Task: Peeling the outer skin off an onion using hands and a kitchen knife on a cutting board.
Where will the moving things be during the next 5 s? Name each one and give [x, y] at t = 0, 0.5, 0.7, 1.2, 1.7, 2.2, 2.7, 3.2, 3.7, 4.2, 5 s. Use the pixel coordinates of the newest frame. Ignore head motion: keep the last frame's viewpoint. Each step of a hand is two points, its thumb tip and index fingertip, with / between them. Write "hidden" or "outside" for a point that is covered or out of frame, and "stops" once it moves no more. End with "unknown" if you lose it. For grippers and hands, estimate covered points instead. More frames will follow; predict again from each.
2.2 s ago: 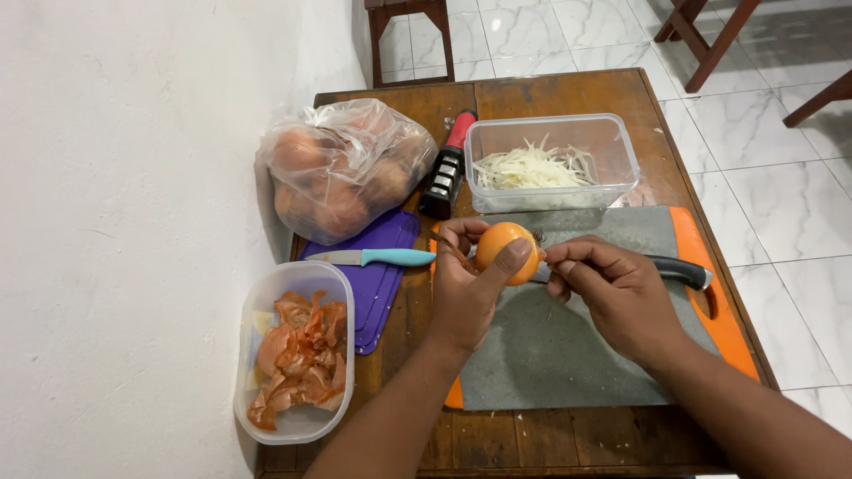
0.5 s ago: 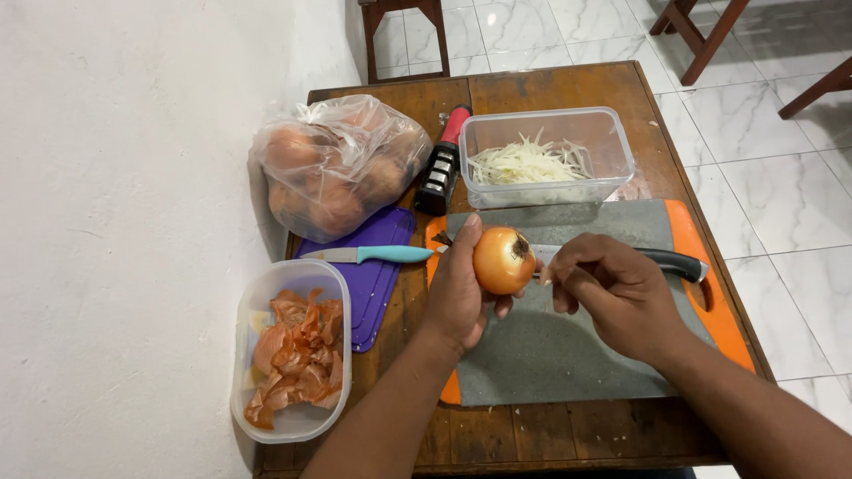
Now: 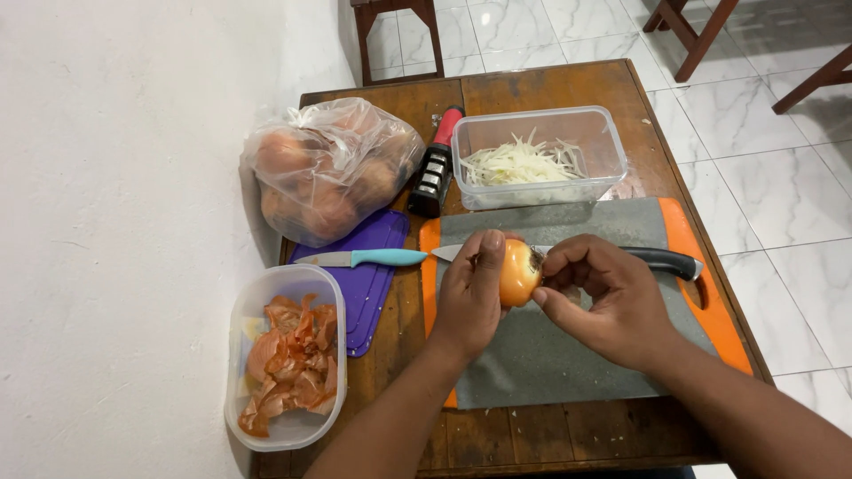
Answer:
yellow onion with a long dry stem: [515, 271] [517, 273] [520, 275] [511, 270] [509, 267] [505, 268] [474, 248] [471, 248] [496, 246] [480, 241] [464, 245]
left hand: [493, 233]/[522, 239] [496, 231]/[530, 244] [496, 232]/[528, 249] [485, 229]/[518, 245] [478, 224]/[512, 233] [512, 252]/[522, 235] [505, 252]/[472, 215] [500, 249]/[468, 215] [528, 271]/[485, 209] [506, 263]/[467, 216] [495, 244]/[458, 213]
right hand: [538, 292]/[548, 269] [537, 295]/[547, 275] [549, 279]/[550, 273] [548, 292]/[545, 280] [554, 275]/[557, 283] [556, 280]/[569, 280] [555, 309]/[567, 312] [559, 327]/[553, 327] [362, 350]/[351, 343] [306, 351]/[310, 348] [513, 361]/[506, 322]

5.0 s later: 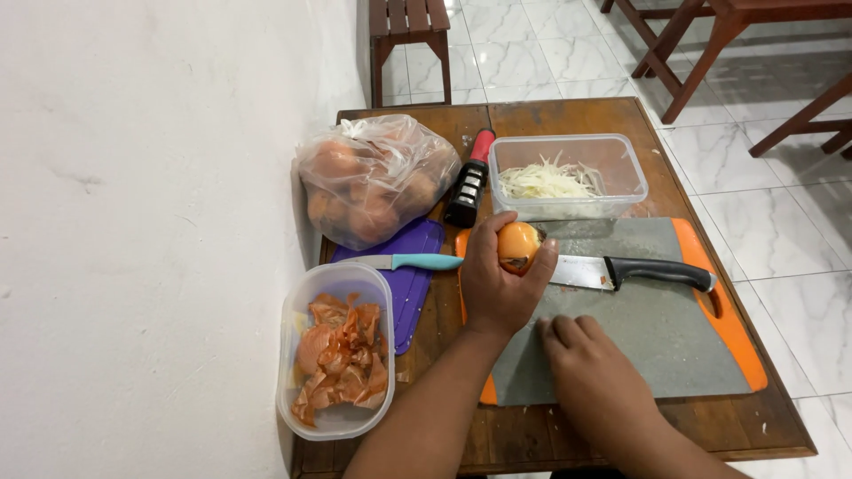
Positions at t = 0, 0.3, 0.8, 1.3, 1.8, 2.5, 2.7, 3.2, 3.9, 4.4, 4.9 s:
yellow onion with a long dry stem: [519, 245] [511, 241] [512, 242] [529, 244] [547, 246] [568, 274] [564, 279] [564, 287] [566, 287] [568, 285] [560, 280]
left hand: [550, 244]/[514, 216] [542, 237]/[508, 215] [545, 240]/[496, 216] [558, 255]/[512, 201] [549, 247]/[539, 222] [548, 240]/[549, 211] [543, 239]/[547, 215] [551, 238]/[569, 232] [541, 242]/[560, 240] [539, 238]/[565, 238] [549, 242]/[570, 249]
right hand: [549, 360]/[542, 324] [563, 362]/[555, 360] [356, 349]/[363, 359] [409, 282]/[387, 267] [570, 277]/[571, 217] [555, 304]/[565, 226] [558, 309]/[567, 248] [552, 312]/[577, 260] [559, 313]/[590, 277] [559, 315]/[601, 277] [587, 272]/[593, 236]

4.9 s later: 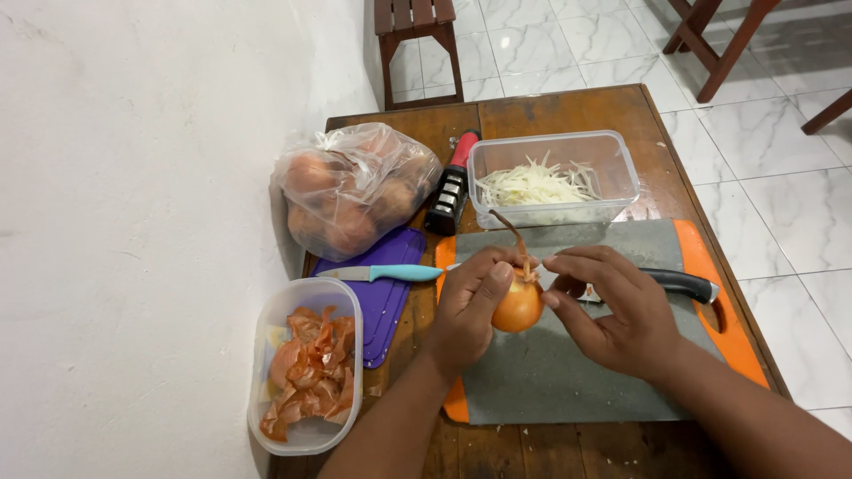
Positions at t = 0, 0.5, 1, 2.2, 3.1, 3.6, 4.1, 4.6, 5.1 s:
yellow onion with a long dry stem: [516, 302] [517, 308] [520, 319] [528, 279] [510, 276] [506, 276] [505, 281] [512, 289] [505, 281]
left hand: [504, 262]/[530, 268] [517, 271]/[530, 282] [519, 284]/[534, 283] [569, 317]/[516, 226] [527, 271]/[523, 259] [499, 263]/[511, 237] [517, 268]/[514, 248] [533, 287]/[528, 261] [531, 281]/[510, 248]
right hand: [548, 292]/[552, 255] [543, 288]/[542, 285] [560, 289]/[555, 304] [564, 259]/[564, 263] [583, 254]/[580, 265] [611, 232]/[608, 242] [540, 300]/[539, 265] [544, 299]/[545, 274] [545, 289]/[543, 283]

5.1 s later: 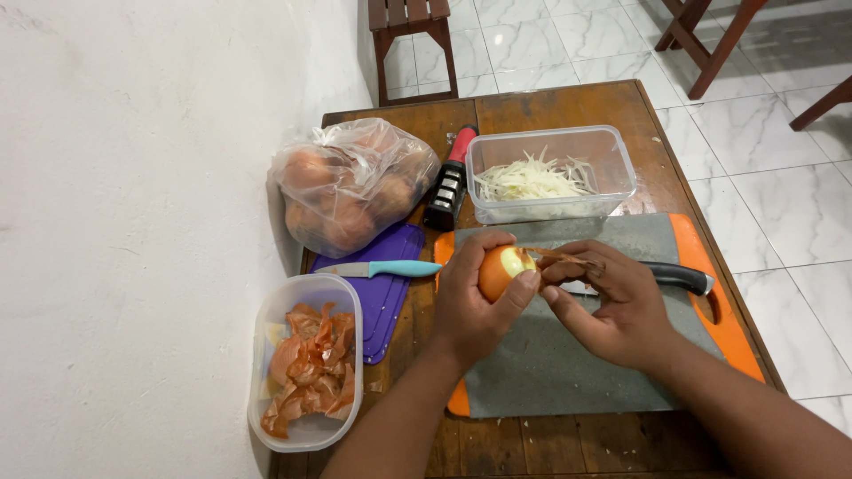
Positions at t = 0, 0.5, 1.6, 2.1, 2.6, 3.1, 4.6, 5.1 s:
yellow onion with a long dry stem: [507, 274] [515, 278] [516, 269] [514, 270] [512, 265] [514, 277] [483, 265] [475, 254]
long strip of onion skin: hidden hidden [553, 275] [548, 276] [548, 265] [557, 270] [568, 264] [535, 287]
left hand: [533, 274]/[511, 242] [546, 284]/[515, 238] [535, 267]/[513, 235] [499, 249]/[495, 236] [501, 248]/[506, 231] [487, 237]/[517, 251] [461, 246]/[492, 228] [463, 249]/[469, 226]
right hand: [547, 282]/[545, 276] [552, 272]/[552, 283] [566, 267]/[565, 275] [538, 284]/[554, 279] [570, 253]/[590, 274] [579, 256]/[558, 228] [618, 231]/[607, 219] [540, 296]/[532, 281]

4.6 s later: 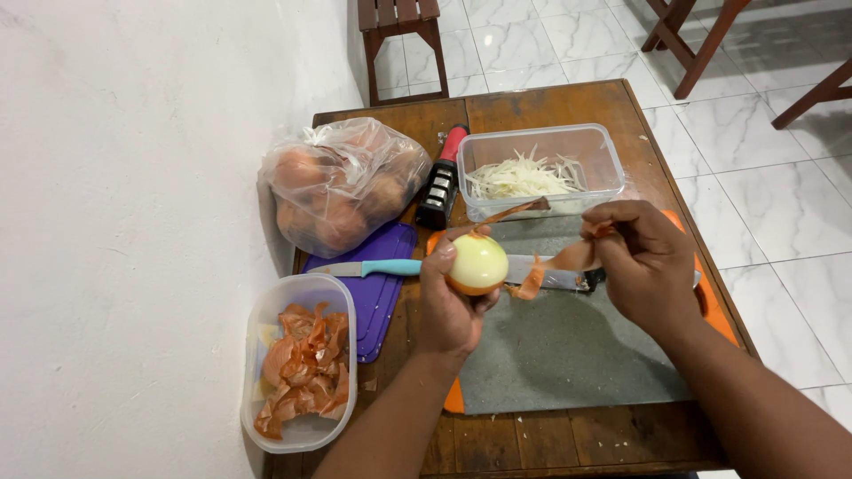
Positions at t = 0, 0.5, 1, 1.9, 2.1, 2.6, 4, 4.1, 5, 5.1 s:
yellow onion with a long dry stem: [475, 263] [467, 253] [455, 247] [469, 234] [487, 255] [496, 271] [498, 271] [499, 269] [500, 279] [502, 279]
long strip of onion skin: [559, 262] [527, 285] [463, 330] [284, 319] stops
left hand: [453, 246]/[484, 227] [455, 248]/[460, 226] [441, 241]/[445, 224] [461, 215]/[476, 208] [473, 228]/[498, 223] [483, 246]/[502, 239] [476, 249]/[501, 232] [477, 248]/[504, 229] [509, 250]/[502, 254] [507, 251]/[502, 256]
right hand: [607, 229]/[596, 217] [531, 293]/[523, 279] [457, 350]/[442, 341] [517, 221]/[520, 199] [502, 289]/[511, 234] [505, 298]/[511, 295] [510, 299]/[512, 281] [510, 299]/[518, 292] [530, 282]/[528, 281] [535, 281]/[532, 282]

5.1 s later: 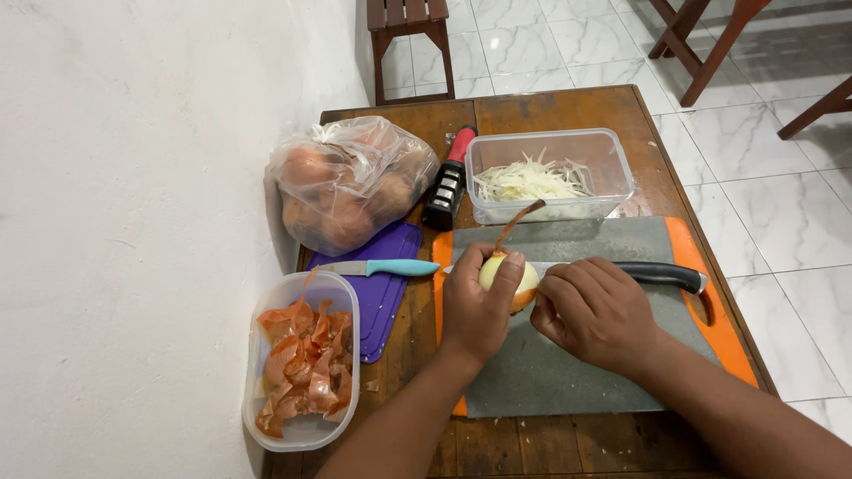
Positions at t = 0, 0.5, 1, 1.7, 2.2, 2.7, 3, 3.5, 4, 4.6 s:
yellow onion with a long dry stem: [510, 282] [510, 280] [514, 282] [514, 285] [512, 288] [514, 289] [517, 295] [514, 290] [518, 283] [491, 282]
left hand: [516, 253]/[509, 259] [495, 247]/[523, 250] [491, 252]/[517, 247] [490, 249]/[515, 247] [529, 262]/[519, 251] [540, 259]/[517, 264] [531, 255]/[526, 270] [506, 246]/[518, 260] [503, 243]/[520, 250] [444, 230]/[495, 242]
right hand: [543, 285]/[541, 286] [525, 308]/[528, 273] [521, 317]/[539, 285] [517, 317]/[547, 294] [542, 289]/[534, 276] [544, 291]/[545, 285] [549, 293]/[545, 291] [553, 291]/[544, 283] [555, 288]/[542, 284] [552, 288]/[557, 280]

